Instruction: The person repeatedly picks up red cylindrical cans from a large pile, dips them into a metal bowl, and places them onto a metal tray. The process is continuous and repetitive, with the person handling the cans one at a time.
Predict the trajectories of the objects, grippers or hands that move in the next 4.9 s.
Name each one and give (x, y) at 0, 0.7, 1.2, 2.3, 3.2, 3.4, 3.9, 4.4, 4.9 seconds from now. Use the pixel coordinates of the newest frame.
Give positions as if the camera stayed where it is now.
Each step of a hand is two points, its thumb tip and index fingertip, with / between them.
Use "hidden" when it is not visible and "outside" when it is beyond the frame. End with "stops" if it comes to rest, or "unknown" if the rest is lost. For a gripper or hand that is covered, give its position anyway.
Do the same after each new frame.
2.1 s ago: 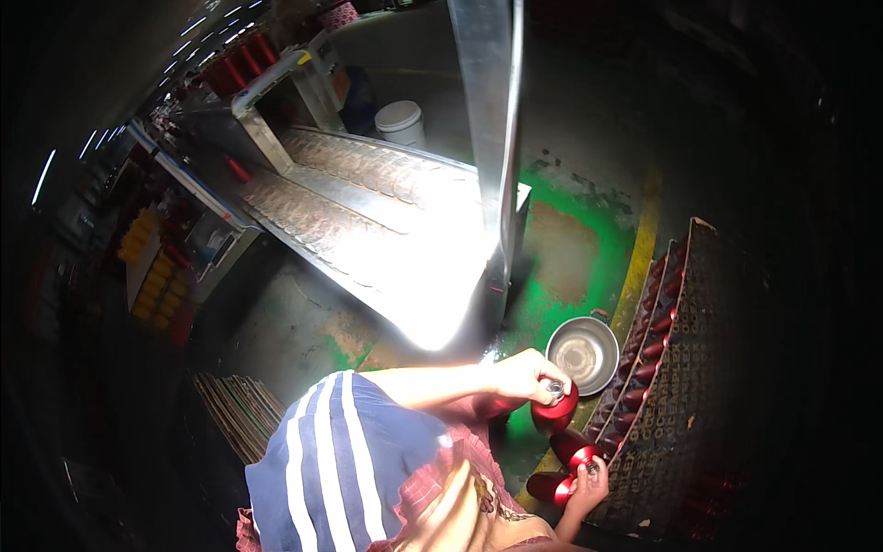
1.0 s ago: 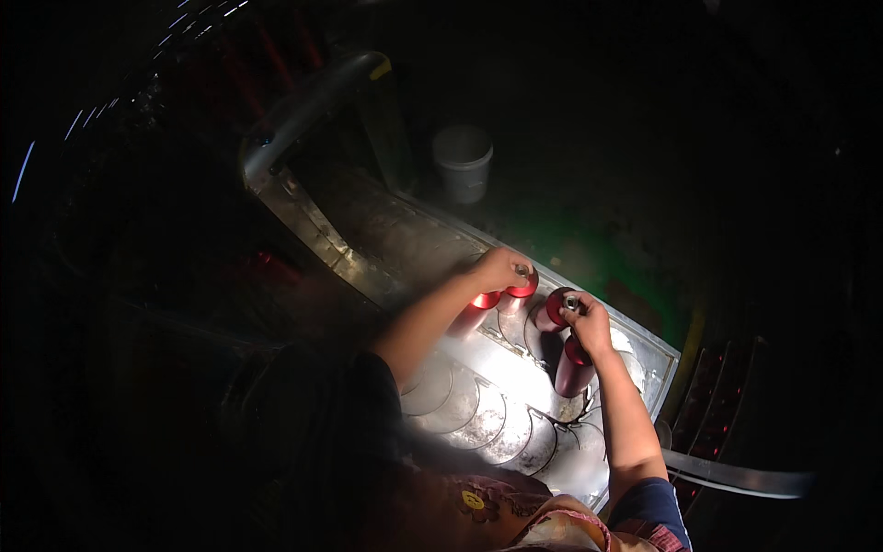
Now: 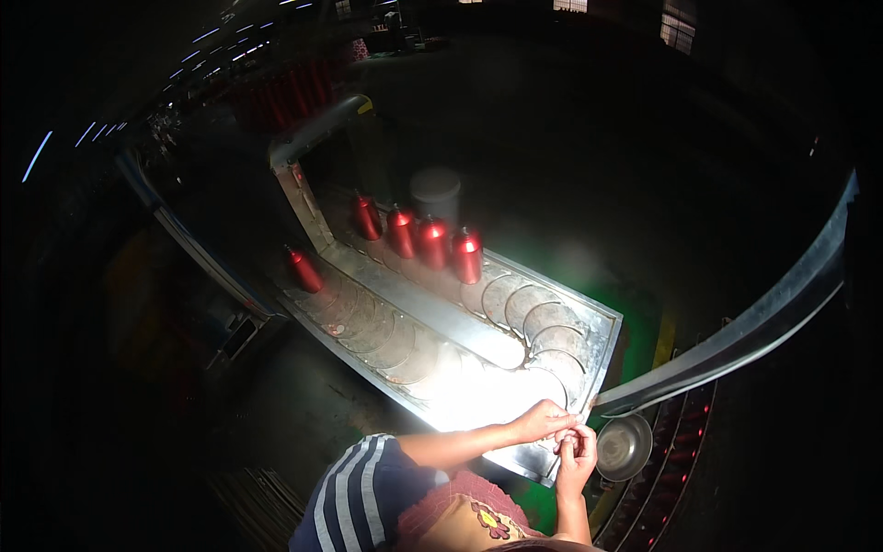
red metal bottle: hidden (743, 416) (746, 424) (656, 343) (708, 349) (711, 359) stops
red metal bottle: hidden (739, 437) (740, 449) (673, 377) (706, 390) (713, 395) (706, 397) stops
red metal bottle: hidden (720, 441) (720, 441) (720, 441) (720, 441) (720, 441) (722, 447) (683, 408) (626, 335)
red metal bottle: hidden (729, 456) (729, 456) (729, 456) (729, 456) (729, 456) (731, 462) (702, 449) (660, 375)
left hand: (583, 418)/(566, 443) (706, 399)/(701, 403) (737, 429)/(744, 430) (671, 340)/(673, 349) (725, 361)/(729, 355) (734, 368)/(738, 362) (733, 451)/(740, 450) (727, 397)/(722, 401) (667, 334)/(668, 342)
right hand: (568, 442)/(576, 430) (696, 450)/(701, 449) (731, 450)/(740, 447) (690, 366)/(687, 360) (722, 387)/(726, 380) (733, 401)/(739, 395) (736, 455)/(741, 453) (725, 448)/(723, 444) (684, 362)/(681, 362)

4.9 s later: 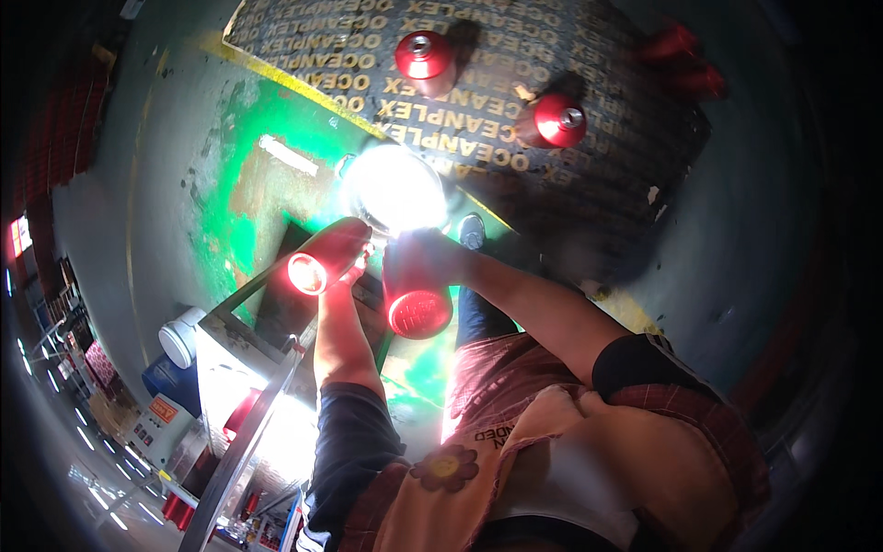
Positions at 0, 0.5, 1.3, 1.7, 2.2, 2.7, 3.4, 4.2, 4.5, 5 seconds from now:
red metal bottle: (555, 121) (555, 121) (555, 121) (555, 121) (555, 121) (555, 121) (555, 121) (547, 119) (480, 320) (381, 455)
red metal bottle: (328, 257) (395, 209) (448, 122) stops
red metal bottle: (417, 287) (566, 230) hidden hidden (637, 163) (637, 163) (637, 163) (636, 153) (565, 316) (443, 423)
red metal bottle: (668, 46) (668, 46) (668, 46) (682, 36) (369, 263) (307, 249) (513, 171) (522, 162) (448, 389) (383, 489)
red metal bottle: (694, 80) (694, 80) (706, 76) (724, 109) (556, 308) (421, 299) (624, 222) (639, 214) (569, 384) (470, 462)
left hand: (323, 231)/(346, 221) (339, 188)/(329, 168) (725, 68)/(736, 53) (743, 57)/(750, 42) (437, 239)/(425, 200) (312, 239)/(334, 234) (553, 207)/(572, 184) (587, 153)/(588, 128) (474, 403)/(475, 393) (373, 489)/(368, 482)
right hand: (401, 246)/(398, 250) (590, 223)/(585, 192) (741, 93)/(750, 77) (774, 127)/(781, 115) (638, 245)/(601, 229) (409, 250)/(382, 261) (618, 245)/(631, 226) (659, 175)/(671, 164) (569, 394)/(580, 387) (448, 460)/(440, 455)

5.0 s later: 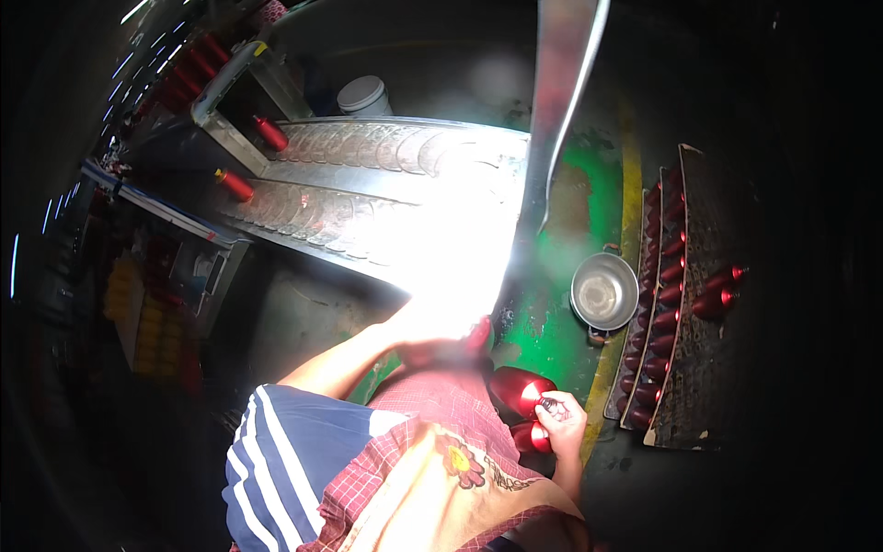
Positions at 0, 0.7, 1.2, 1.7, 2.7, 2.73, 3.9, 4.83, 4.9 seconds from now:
red metal bottle: (724, 279) (724, 279) (724, 279) (724, 279) (724, 279) (724, 279) (629, 349) (544, 256) (533, 242)
red metal bottle: (469, 335) (493, 197) (456, 195) (456, 195) hidden hidden hidden hidden hidden
red metal bottle: (715, 302) (715, 302) (715, 302) (715, 302) (715, 302) (709, 236) (554, 255) (419, 165) (419, 167)
red metal bottle: (524, 391) (537, 218) (513, 220) (513, 220) hidden hidden hidden hidden hidden
red metal bottle: (430, 352) (447, 217) (407, 187) (321, 143) hidden hidden hidden hidden hidden
red metal bottle: (533, 436) (558, 252) (547, 215) (431, 153) hidden hidden hidden hidden hidden
left hand: (465, 333)/(471, 322) (496, 190)/(503, 183) (421, 139)/(424, 133) (557, 268)/(563, 278) (605, 284)/(625, 271) (597, 290)/(619, 279) (534, 256)/(544, 264) (450, 175)/(449, 158) (456, 185)/(455, 167)
right hand: (538, 407)/(546, 394) (543, 208)/(547, 203) (571, 180)/(573, 165) (588, 315)/(594, 305) (552, 409)/(561, 404) (563, 400)/(574, 393) (648, 336)/(630, 309) (587, 269)/(599, 242) (552, 250)/(565, 223)

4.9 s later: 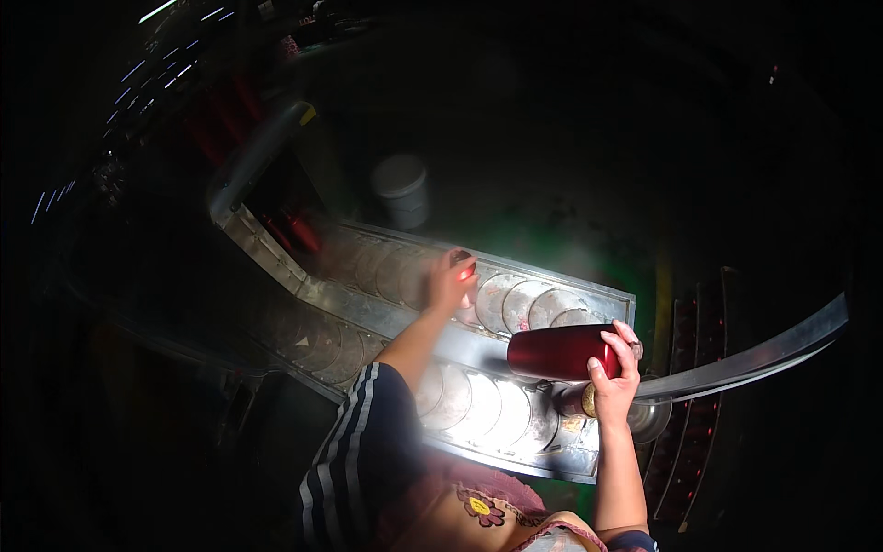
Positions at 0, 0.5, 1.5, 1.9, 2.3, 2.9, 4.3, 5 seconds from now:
red metal bottle: (568, 353) (485, 285) (327, 177) hidden hidden hidden hidden hidden
red metal bottle: (461, 276) (438, 272) (304, 172) hidden hidden hidden hidden hidden
dark printed plywood board: (695, 362) (695, 362) (695, 362) (695, 362) (650, 351) (665, 350) outside outside
left hand: (477, 276)/(477, 257) (448, 276)/(450, 256) (550, 311)/(556, 314) (532, 259)/(530, 265) (527, 223)/(525, 231) (619, 205)/(612, 215) (507, 435)/(505, 441) (524, 475)/(528, 472)
right hand: (588, 362)/(603, 336) (476, 302)/(474, 275) (600, 468)/(608, 460) (557, 512)/(558, 517) (568, 490)/(554, 498) (614, 492)/(591, 491) (252, 504)/(221, 485) (313, 527)/(325, 521)

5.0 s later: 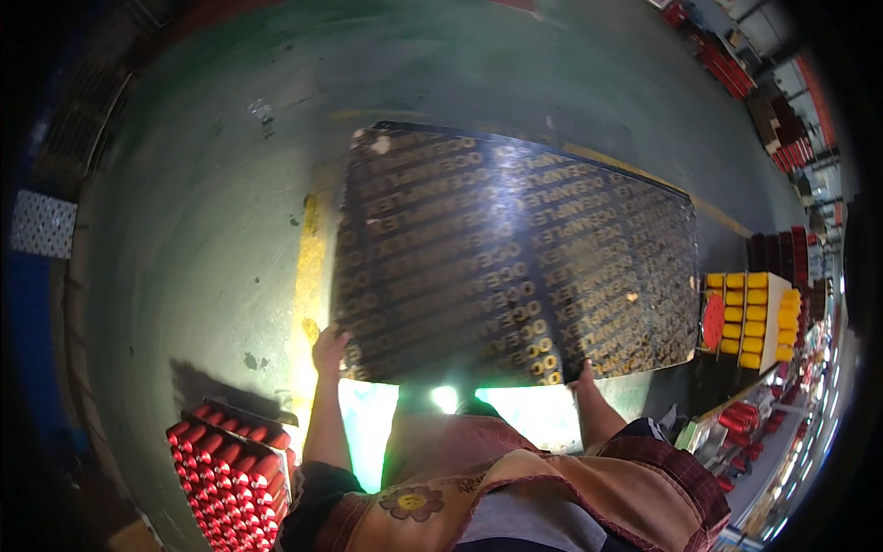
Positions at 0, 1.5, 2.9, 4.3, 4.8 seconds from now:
red metal bottle: hidden (274, 483) outside outside outside
red metal bottle: hidden (259, 477) outside outside outside
left hand: (346, 335)/(335, 325) (279, 490)/(264, 485) outside outside outside
right hand: (594, 350)/(576, 347) (279, 477)/(265, 478) outside outside outside

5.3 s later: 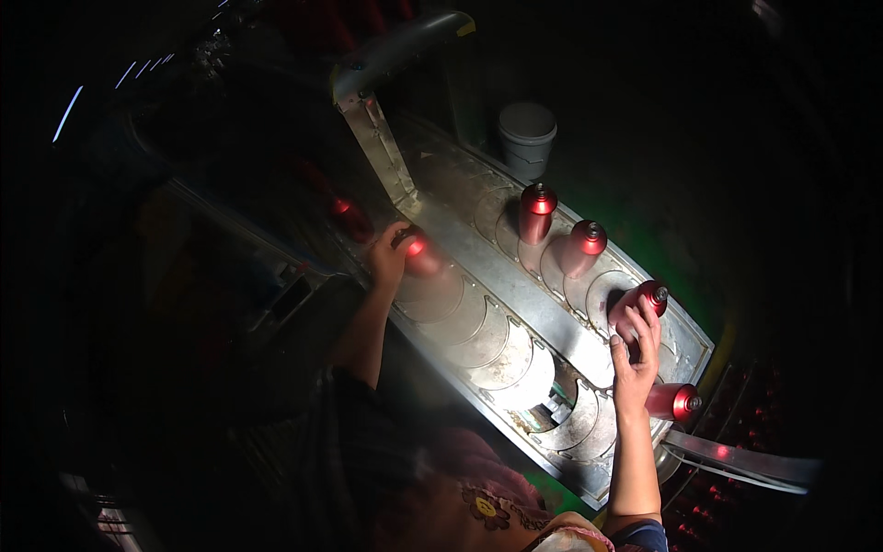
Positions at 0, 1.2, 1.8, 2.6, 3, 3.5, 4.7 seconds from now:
red metal bottle: (643, 478) (643, 478) (631, 499) (637, 414) (652, 397) (647, 470) (656, 516)
red metal bottle: (641, 539) (641, 539) (639, 538) (663, 485) (676, 464) (645, 518) (647, 539)
left hand: (408, 240)/(401, 227) (644, 513)/(656, 509) (650, 516)/(656, 520) (673, 431)/(662, 435) (680, 405)/(677, 420) (673, 469)/(674, 464) (670, 499)/(677, 501)
right hand: (614, 342)/(627, 311) outside (634, 535)/(644, 536) (672, 477)/(672, 466) (686, 453)/(683, 442) (644, 522)/(651, 522) (654, 523)/(665, 518)

